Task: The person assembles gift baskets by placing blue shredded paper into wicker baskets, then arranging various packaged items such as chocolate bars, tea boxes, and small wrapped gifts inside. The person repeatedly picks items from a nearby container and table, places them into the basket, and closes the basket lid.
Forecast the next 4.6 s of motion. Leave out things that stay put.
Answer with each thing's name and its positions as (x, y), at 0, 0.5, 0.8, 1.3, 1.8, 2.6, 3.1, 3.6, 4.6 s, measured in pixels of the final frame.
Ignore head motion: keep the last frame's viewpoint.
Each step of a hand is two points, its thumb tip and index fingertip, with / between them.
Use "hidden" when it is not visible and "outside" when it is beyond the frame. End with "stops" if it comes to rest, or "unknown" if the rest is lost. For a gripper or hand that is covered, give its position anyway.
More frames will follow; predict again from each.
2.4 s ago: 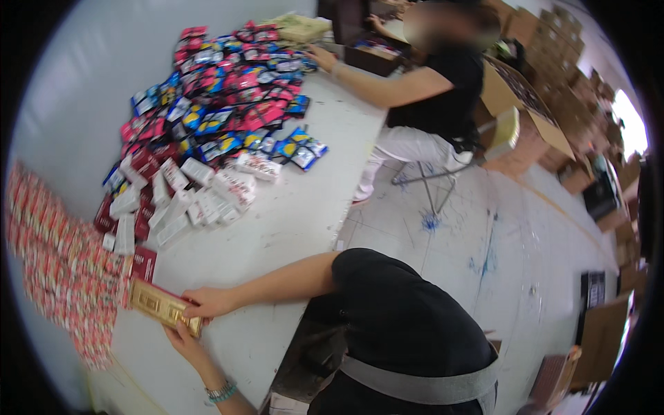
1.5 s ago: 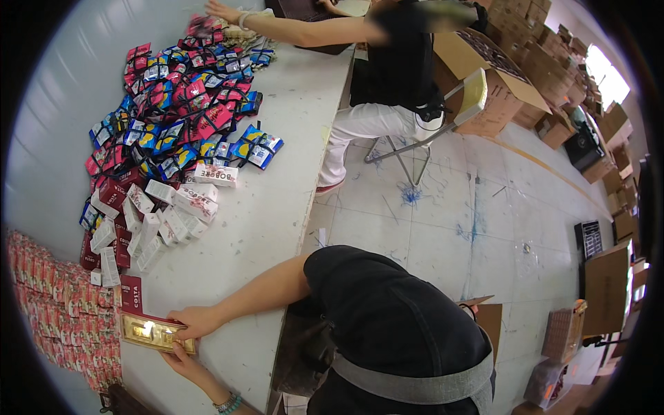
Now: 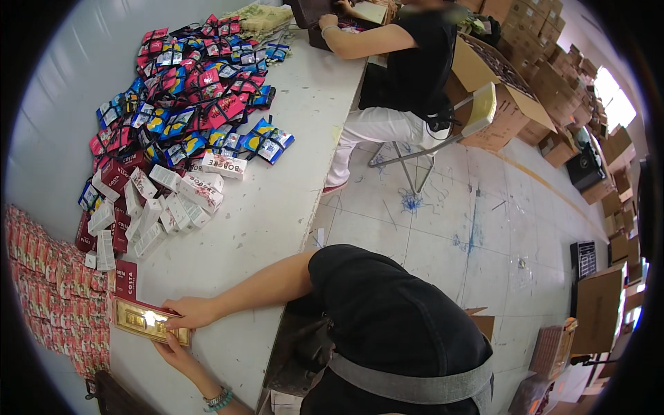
gold chocolate box: (150, 323) (151, 321) (150, 321) (150, 322) (152, 321) (157, 329) (164, 291) (164, 288) (188, 376)
brown wicker basket: (119, 397) (119, 397) (119, 397) (119, 397) (119, 397) (119, 397) (119, 397) outside (170, 339)
left hand: (163, 335)/(152, 328) (166, 335)/(154, 326) (165, 335)/(153, 326) (166, 335)/(154, 326) (166, 334)/(153, 326) (173, 333)/(158, 326) (166, 402)/outside outside (223, 394)/(199, 388)
right hand: (168, 326)/(166, 313) (170, 327)/(166, 313) (170, 327)/(167, 314) (170, 326)/(167, 315) (169, 326)/(167, 314) (173, 325)/(170, 313) (171, 293)/(172, 291) (171, 287)/(173, 289) (185, 381)/(173, 361)

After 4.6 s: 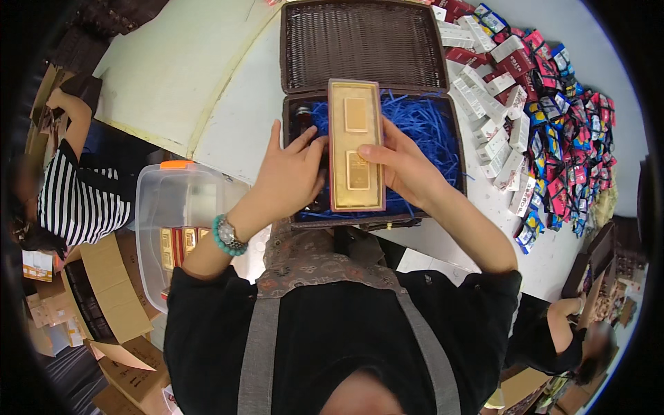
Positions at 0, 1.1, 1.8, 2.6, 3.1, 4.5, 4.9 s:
gold chocolate box: (356, 145) (348, 156) (343, 151) stops
pink floral wrapped soap: hidden hidden outside outside (399, 136) (377, 185) (387, 181)
white BOBORE carton: hidden (484, 85) (484, 85) (484, 85) (484, 85) (495, 110) (468, 116)
left hand: (317, 172)/(323, 143) (345, 191)/(358, 151) (345, 188)/(356, 150) (350, 165)/(360, 129) (363, 122)/(381, 123) (359, 203)/(379, 177) (387, 155)/(397, 106)
right hand: (363, 151)/(362, 119) (472, 102)/(467, 94) outside outside (419, 155)/(424, 135) (468, 101)/(476, 85) (470, 138)/(487, 107)

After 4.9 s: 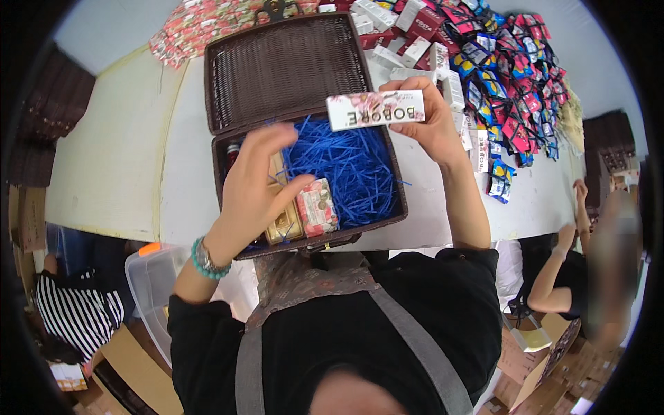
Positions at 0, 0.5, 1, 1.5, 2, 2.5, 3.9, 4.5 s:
white BOBORE carton: (376, 109) (307, 138) (311, 169) (326, 163) stops
maroon Costa coffee box: (420, 19) (420, 19) (420, 19) (425, 22) (332, 134) (343, 134) hidden (350, 136)
ribbon-tied pink snack packets: hidden hidden hidden hidden hidden hidden (376, 150) (358, 198)
left hand: (310, 181)/(297, 135) (320, 218)/(321, 200) (307, 226)/(310, 198) (309, 221)/(316, 184) (340, 151)/(322, 101) (323, 171)/(321, 131) (364, 157)/(344, 121) (346, 202)/(329, 177)
right hand: (390, 127)/(396, 88) (313, 159)/(303, 116) (322, 185)/(310, 175) (437, 29)/(451, 14) (345, 159)/(330, 110) (352, 148)/(338, 119) (408, 146)/(392, 131) (377, 219)/(352, 189)

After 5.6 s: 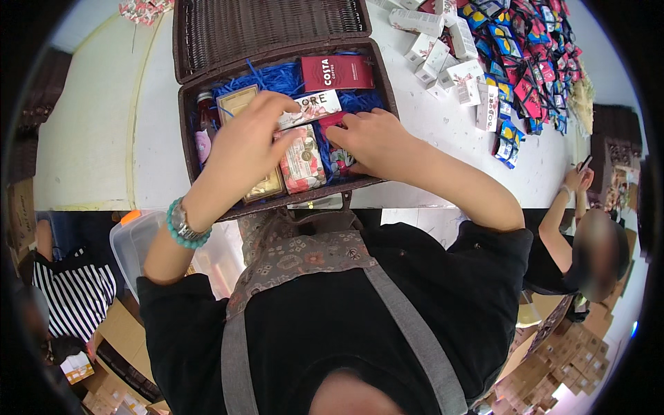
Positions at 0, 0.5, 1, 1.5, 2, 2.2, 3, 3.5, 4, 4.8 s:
brown wicker basket: (282, 83) (288, 92) (485, 161) (533, 145) (540, 136) (532, 119) (588, 189) (588, 189) (588, 189) hidden
ribbon-tied pink snack packets: (344, 145) (359, 150) (359, 150) (359, 150) hidden hidden hidden hidden hidden hidden
gold chocolate box: hidden hidden hidden hidden (147, 310) (147, 310) (159, 284) (125, 250) (187, 133) (225, 114)
left hand: (293, 140)/(290, 113) (205, 172)/(198, 124) (408, 220)/(404, 155) (513, 188)/(505, 142) (476, 155)/(487, 103) (208, 123)/(181, 91) (177, 290)/(159, 296) (152, 244)/(133, 254) (234, 151)/(182, 126) (240, 130)/(227, 107)
right hand: (355, 166)/(340, 141) (390, 126)/(391, 97) (524, 215)/(530, 199) (553, 188)/(559, 179) (566, 173)/(573, 171) (561, 137)/(569, 129) (298, 85)/(273, 78) (261, 129)/(238, 123) (235, 139)/(233, 103) (261, 121)/(261, 98)

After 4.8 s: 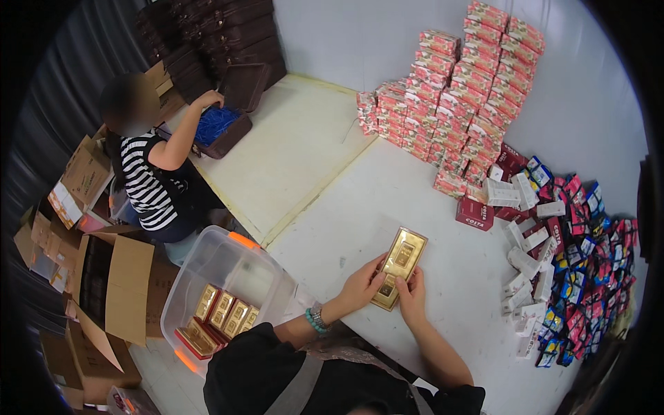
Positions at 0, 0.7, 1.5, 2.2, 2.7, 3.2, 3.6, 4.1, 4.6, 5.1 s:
gold chocolate box: (398, 268) (397, 268) (397, 268) (396, 268) (400, 266) (408, 278) (472, 301) (407, 290) (380, 293) (383, 284)
brown wicker basket: (228, 112) (228, 112) (228, 112) (228, 112) (290, 156) (304, 176) (376, 241) (411, 253) stops
left hand: (383, 274)/(385, 253) (386, 274)/(388, 252) (386, 274)/(388, 253) (375, 269)/(374, 247) (267, 219)/(253, 200) (323, 239)/(311, 229) (440, 307)/(434, 296) (345, 305)/(354, 298) (344, 296)/(353, 293) (378, 316)/(403, 287)
right hand: (398, 279)/(406, 263) (401, 277)/(410, 261) (401, 277)/(410, 262) (402, 279)/(410, 263) (404, 276)/(412, 261) (411, 287)/(422, 271) (475, 318)/(488, 294) (419, 295)/(412, 278) (383, 291)/(379, 292) (381, 298)/(378, 288)

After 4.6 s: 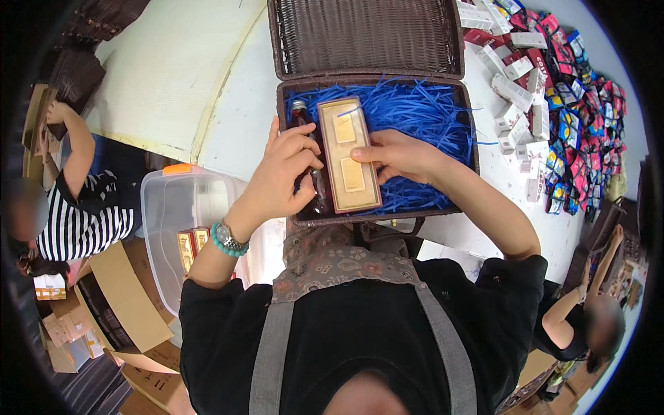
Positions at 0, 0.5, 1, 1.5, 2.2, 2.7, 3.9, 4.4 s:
gold chocolate box: (350, 155) (346, 143) (340, 143) (339, 132) stops
pink floral wrapped soap: hidden hidden outside outside (435, 125) (392, 177) (393, 190) (398, 189)
left hand: (305, 176)/(315, 167) (359, 186)/(377, 138) (352, 198)/(362, 156) (363, 197)/(369, 153) (402, 131)/(396, 82) (352, 188)/(375, 131) (358, 201)/(384, 138) (358, 201)/(377, 177)
right hand: (352, 150)/(348, 153) (354, 161)/(345, 149) (441, 131)/(427, 110) outside (423, 130)/(410, 91) (389, 167)/(382, 148) (375, 187)/(377, 152) (538, 154)/(546, 134)

